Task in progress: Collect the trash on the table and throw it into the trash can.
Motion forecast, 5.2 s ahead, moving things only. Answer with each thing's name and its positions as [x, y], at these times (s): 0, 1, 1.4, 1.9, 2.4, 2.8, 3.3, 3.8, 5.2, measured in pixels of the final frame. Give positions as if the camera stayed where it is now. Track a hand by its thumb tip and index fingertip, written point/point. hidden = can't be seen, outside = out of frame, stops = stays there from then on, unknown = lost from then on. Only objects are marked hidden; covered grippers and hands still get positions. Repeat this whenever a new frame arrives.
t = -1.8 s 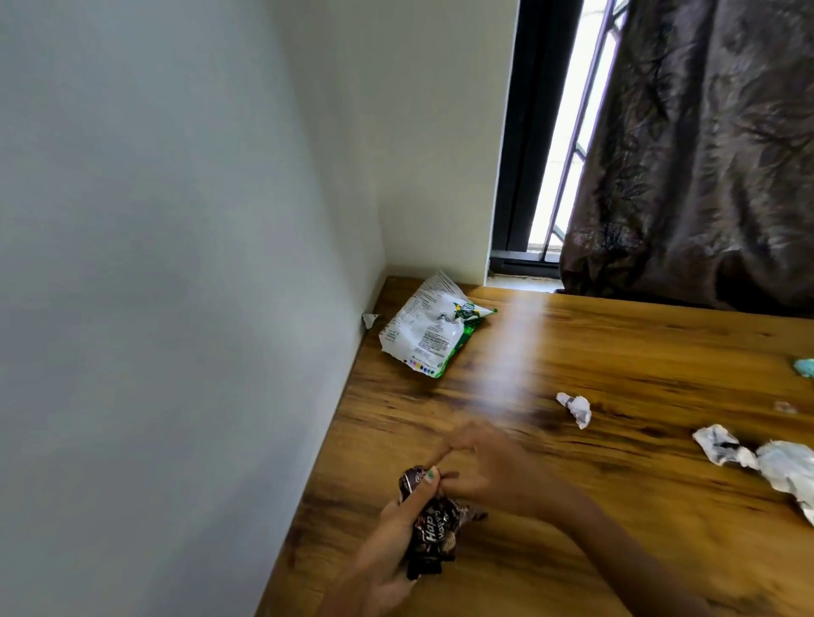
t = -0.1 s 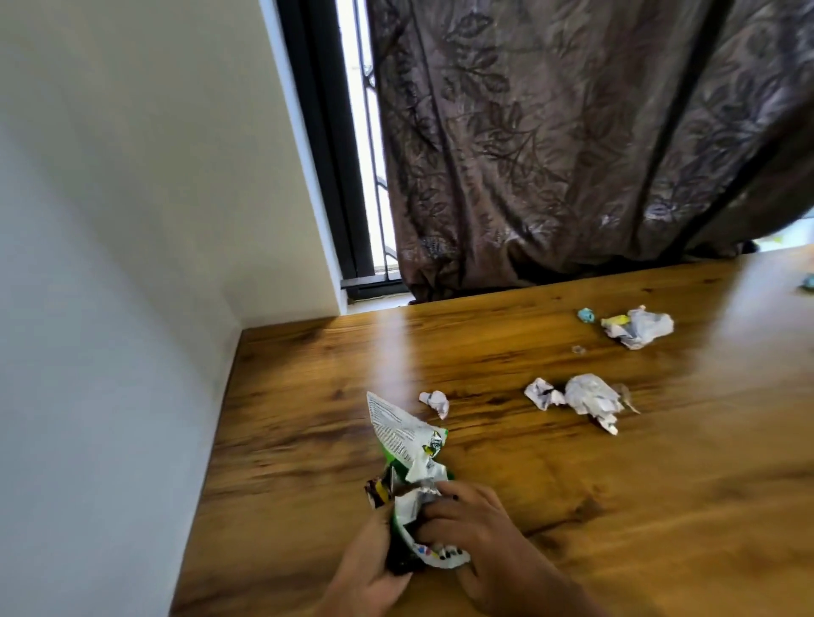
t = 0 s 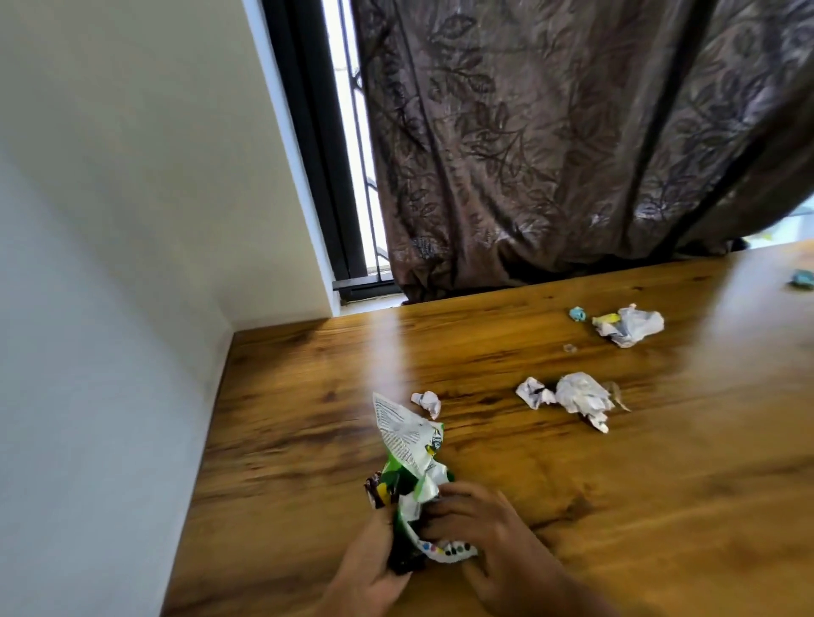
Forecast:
dark brown snack wrapper: [394, 524] [454, 532] [452, 513] [533, 551] outside outside outside outside hidden
green and white snack packet: [418, 477] [490, 512] [492, 523] [544, 537] outside outside outside outside outside
large crumpled white tissue: [584, 396] [562, 382] [511, 467] [570, 496] outside outside outside outside hidden
left hand: [443, 494]/[451, 492] [481, 528]/[487, 496] [471, 529]/[484, 497] [535, 495]/[563, 481] outside outside outside outside outside
right hand: [468, 559]/[415, 527] [564, 394]/[553, 357] [531, 484]/[491, 432] [562, 527]/[558, 471] outside outside outside outside outside

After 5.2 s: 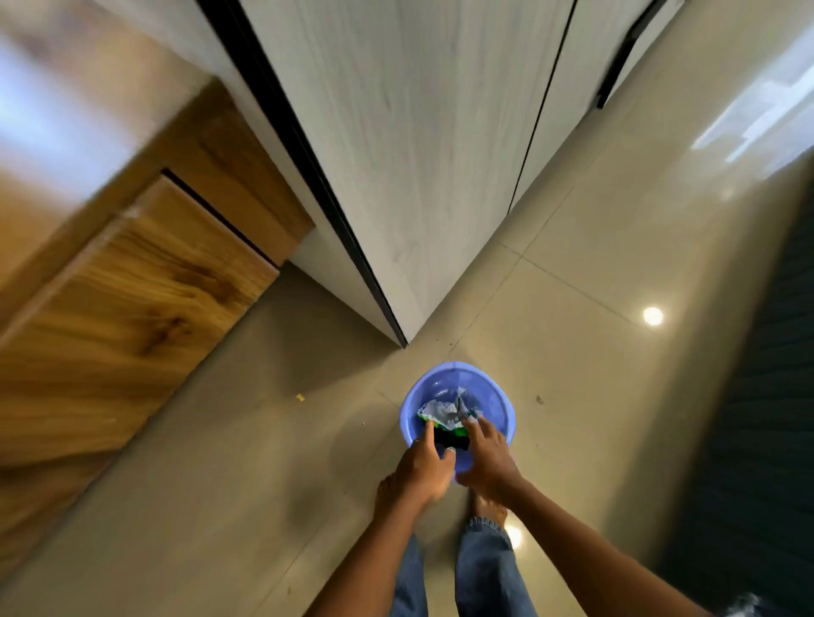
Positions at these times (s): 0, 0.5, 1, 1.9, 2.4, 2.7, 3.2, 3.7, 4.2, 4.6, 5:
left hand: [451, 447]/[429, 416] [354, 470]/[320, 407] outside outside outside outside outside unknown
right hand: [451, 473]/[467, 415] [394, 478]/[399, 395] outside outside outside outside outside outside outside outside outside

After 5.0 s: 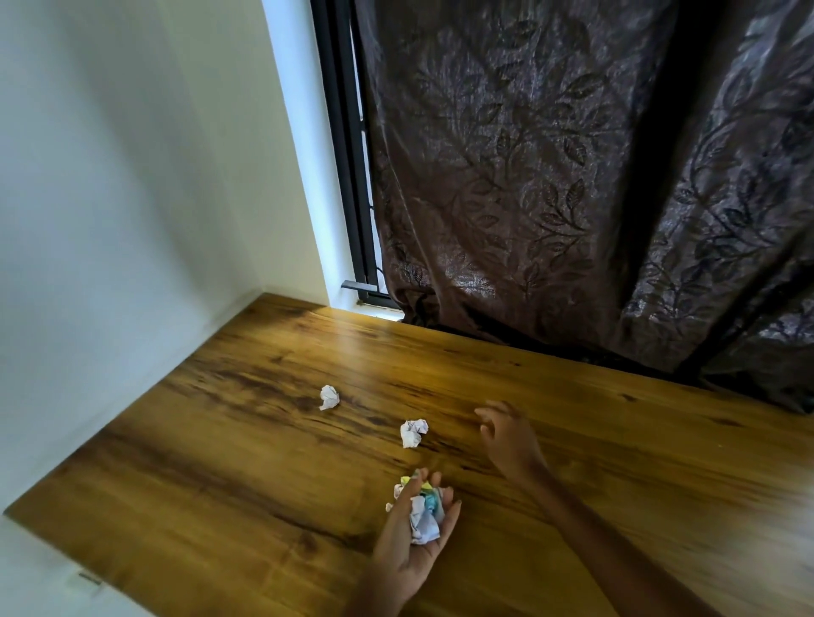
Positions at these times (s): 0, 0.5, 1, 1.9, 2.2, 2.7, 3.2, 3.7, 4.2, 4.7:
crumpled white and yellow paper: [420, 514] [383, 521] [384, 517] [374, 496] [361, 483] [292, 465] [322, 479] [540, 516] [583, 576] outside
small teal paper ball: [432, 502] [393, 507] [392, 500] hidden hidden [297, 447] [328, 461] [559, 504] [605, 564] outside
crumpled white paper ball: [413, 433] [413, 433] [408, 436] [377, 456] [363, 445] [294, 427] [328, 440] [557, 478] [600, 532] [615, 586]
small crumpled white paper ball: [329, 397] [329, 397] [329, 397] [329, 397] [329, 397] [329, 396] [396, 429] [771, 475] hidden hidden
left hand: [428, 478]/[439, 478] [386, 485]/[398, 476] [382, 481]/[398, 474] [381, 452]/[394, 455] [375, 439]/[386, 447] [285, 438]/[301, 423] [332, 439]/[335, 438] [566, 482]/[560, 475] [603, 532]/[614, 528] [648, 613]/[613, 570]
right hand: [483, 419]/[477, 403] [463, 412]/[450, 405] [415, 443]/[398, 420] [382, 471]/[369, 474] [369, 462]/[374, 452] [326, 399]/[324, 380] [396, 463]/[386, 456] [778, 491]/[774, 481] outside outside

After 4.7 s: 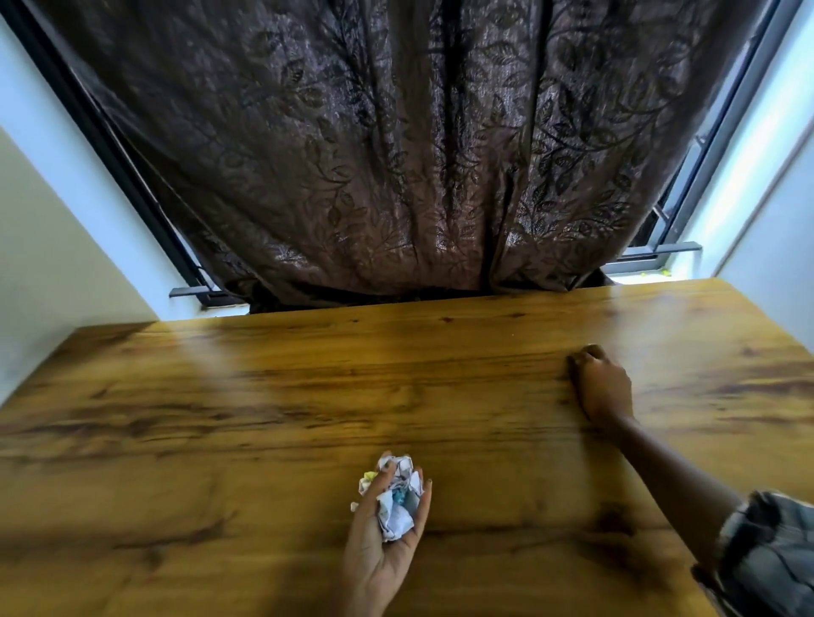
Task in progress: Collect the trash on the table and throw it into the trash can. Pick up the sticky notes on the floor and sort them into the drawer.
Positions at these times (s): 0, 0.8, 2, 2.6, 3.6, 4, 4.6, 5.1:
crumpled white and yellow paper: [392, 513] outside outside outside hidden hidden hidden hidden
small teal paper ball: [401, 494] outside hidden hidden hidden hidden hidden hidden
crumpled white paper ball: [398, 467] outside hidden hidden hidden hidden hidden hidden
left hand: [404, 475]/[406, 457] outside outside outside outside outside outside outside
right hand: [577, 366]/[577, 369] outside outside outside outside outside outside outside

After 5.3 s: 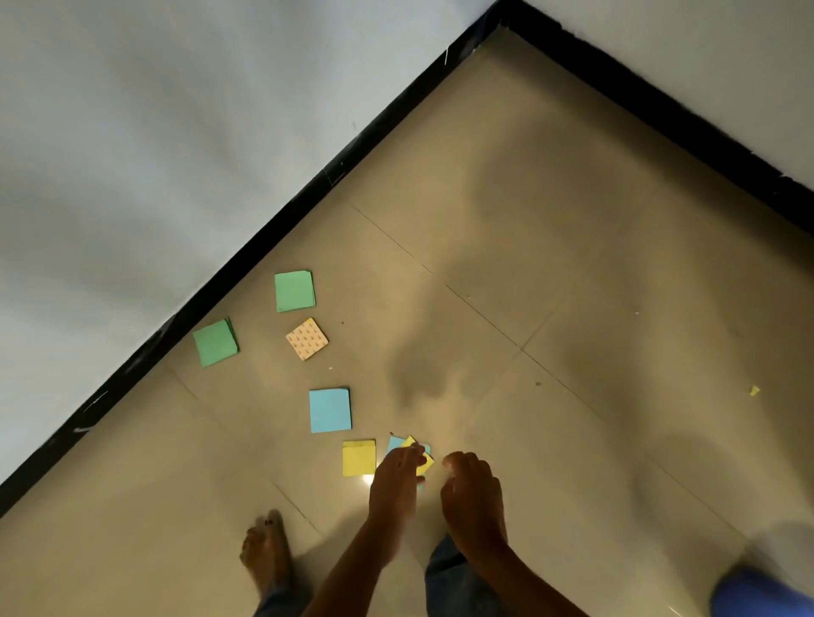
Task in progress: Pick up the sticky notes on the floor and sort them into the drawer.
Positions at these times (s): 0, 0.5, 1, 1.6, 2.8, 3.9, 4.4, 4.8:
plain yellow sticky note pad: [420, 457] [420, 457] [402, 465] [370, 459] [294, 416] [268, 406] [229, 405] hidden
yellow sticky note pad with printed strip: [359, 457] [359, 457] [354, 452] [331, 443] [330, 452] [330, 452] [324, 411] [215, 377]
blue sticky note pad: [398, 447] [398, 447] [398, 447] [398, 447] [319, 432] [315, 412] [279, 412] [276, 380]
blue sticky note pad: [329, 410] [329, 410] [329, 410] [329, 410] [329, 410] [296, 420] [259, 422] [240, 357]
left hand: [416, 450]/[427, 453] [371, 445]/[375, 443] [372, 449]/[375, 445] [374, 451]/[368, 439] [303, 425]/[302, 422] [270, 413]/[270, 415] [231, 414]/[234, 413] [206, 362]/[208, 359]
right hand: [444, 474]/[441, 463] [395, 496]/[406, 464] [399, 493]/[414, 461] [360, 450]/[361, 440] [309, 427]/[319, 420] [328, 419]/[339, 413] [322, 419]/[327, 427] [219, 379]/[223, 386]

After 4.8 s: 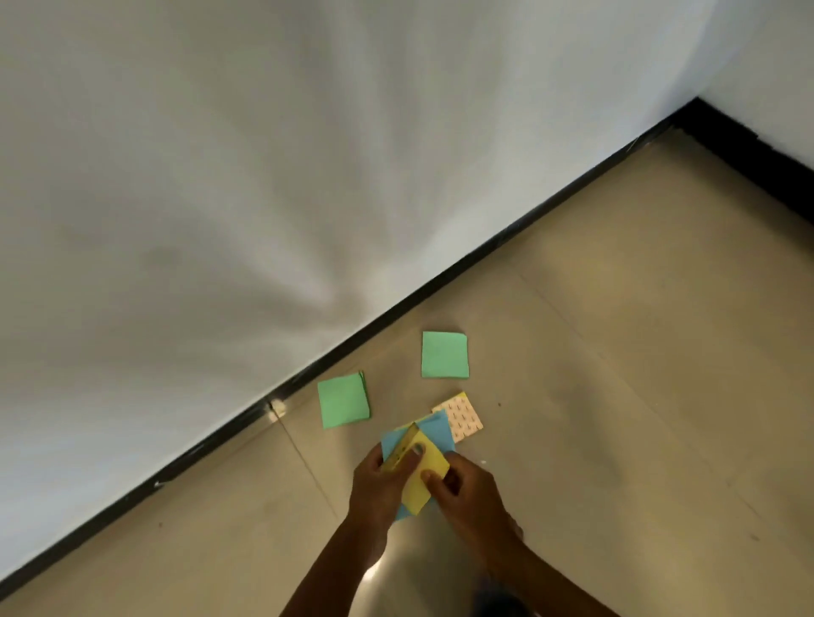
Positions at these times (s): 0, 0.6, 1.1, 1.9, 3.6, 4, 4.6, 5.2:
yellow sticky note pad with printed strip: [418, 468] [392, 424] [392, 401] [348, 413] [284, 459] [285, 451] hidden hidden
blue sticky note pad: [437, 474] [421, 401] hidden hidden hidden hidden hidden hidden
blue sticky note pad: [430, 439] [406, 425] [412, 432] [383, 423] [317, 495] [327, 498] [401, 209] hidden
orange patterned sticky note pad: [459, 417] [457, 421] [418, 394] [371, 398] hidden hidden hidden hidden
green sticky note pad: [445, 354] [445, 354] [445, 354] [431, 366] [315, 452] [321, 445] hidden hidden
green sticky note pad: [343, 399] [343, 399] [343, 399] [343, 399] [348, 404] [383, 378] hidden hidden
left hand: [418, 446]/[414, 440] [395, 411]/[380, 406] [406, 390]/[401, 387] [366, 406]/[351, 404] [311, 450]/[299, 447] [318, 439]/[297, 432] unknown
right hand: [420, 471]/[429, 483] [451, 427]/[477, 414] [415, 391]/[420, 391] [433, 353]/[441, 344] [355, 404]/[365, 374] [390, 397]/[389, 387] unknown

